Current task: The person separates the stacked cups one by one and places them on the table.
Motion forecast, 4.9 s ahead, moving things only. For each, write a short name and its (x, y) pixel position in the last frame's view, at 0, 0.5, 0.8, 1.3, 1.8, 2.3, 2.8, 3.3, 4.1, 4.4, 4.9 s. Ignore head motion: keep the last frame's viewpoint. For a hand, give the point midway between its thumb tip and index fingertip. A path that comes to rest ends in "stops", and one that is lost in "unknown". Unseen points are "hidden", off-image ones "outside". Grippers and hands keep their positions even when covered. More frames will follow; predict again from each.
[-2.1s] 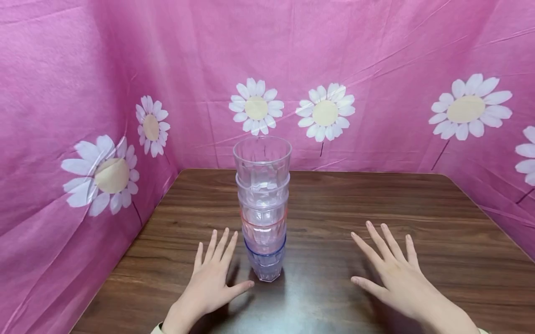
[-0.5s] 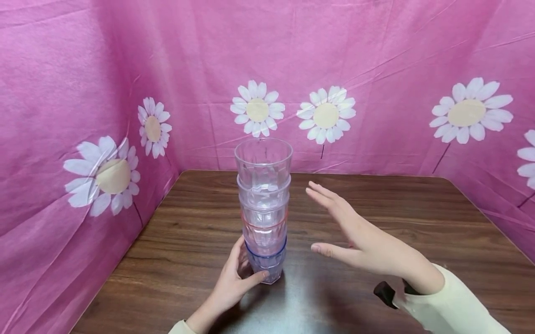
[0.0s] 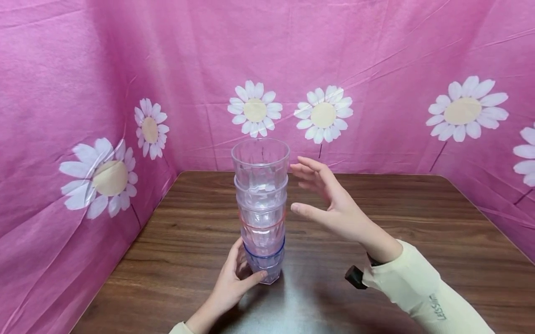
clear plastic cup: (261, 165) (261, 165) (261, 165) (261, 166) (263, 163) (266, 154) (275, 142) (294, 140) (318, 153) (318, 166) (316, 185)
right hand: (301, 184) (289, 164) (280, 152) (272, 154) (272, 155) (276, 145) (288, 129) (309, 126) (333, 143) (331, 155) (328, 177)

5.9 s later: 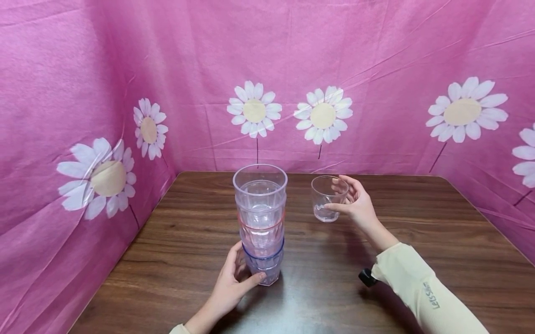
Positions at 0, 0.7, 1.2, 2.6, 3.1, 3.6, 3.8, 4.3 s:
clear plastic cup: (329, 198) (346, 198) (359, 198) (395, 200) stops
right hand: (339, 192) (356, 193) (371, 193) (410, 195) stops

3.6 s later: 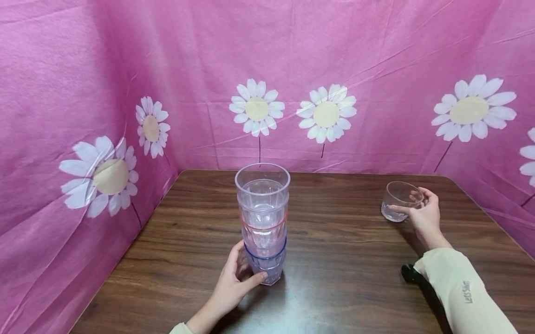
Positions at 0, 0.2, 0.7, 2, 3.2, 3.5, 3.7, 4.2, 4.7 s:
right hand: (414, 198) (415, 198) (413, 198) (399, 175) (343, 187) (330, 193) (324, 196) (306, 202) (290, 200)

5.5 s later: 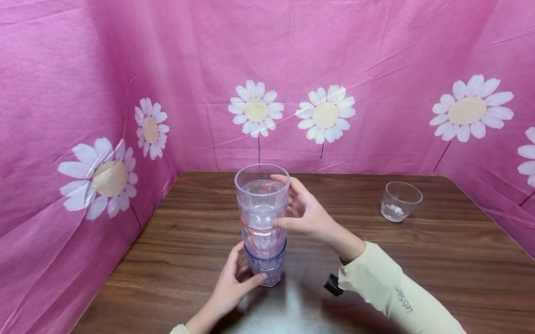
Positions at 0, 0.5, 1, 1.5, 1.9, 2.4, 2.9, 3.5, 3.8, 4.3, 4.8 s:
pale purple faceted plastic cup: (262, 193) (262, 193) (263, 194) (261, 196) (260, 195) (260, 195) (259, 195) (259, 195) (259, 188) (263, 179) (269, 172)
right hand: (276, 199) (273, 198) (273, 199) (272, 201) (269, 201) (270, 201) (270, 197) (270, 193) (270, 187) (275, 177) (283, 169)

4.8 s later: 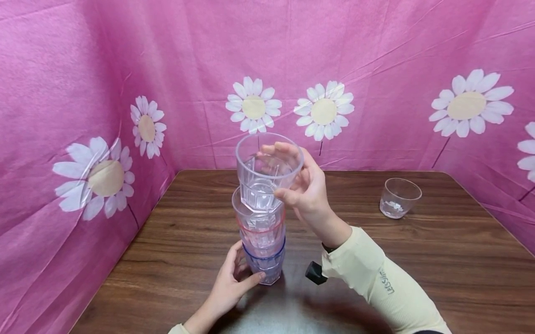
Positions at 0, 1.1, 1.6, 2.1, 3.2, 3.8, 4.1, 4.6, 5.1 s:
pale purple faceted plastic cup: (267, 170) (295, 164) (303, 165) (314, 164) (317, 184) (321, 193) (323, 195) (330, 200) (336, 200)
right hand: (280, 167) (310, 161) (317, 160) (328, 160) (330, 182) (334, 188) (335, 191) (341, 195) (347, 197)

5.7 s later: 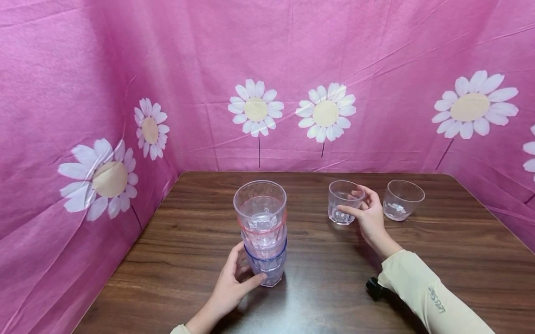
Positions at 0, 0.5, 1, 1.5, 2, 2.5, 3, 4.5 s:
right hand: (357, 198) (359, 198) (363, 198) (362, 199) (362, 200) (364, 198) (364, 191) (330, 196)

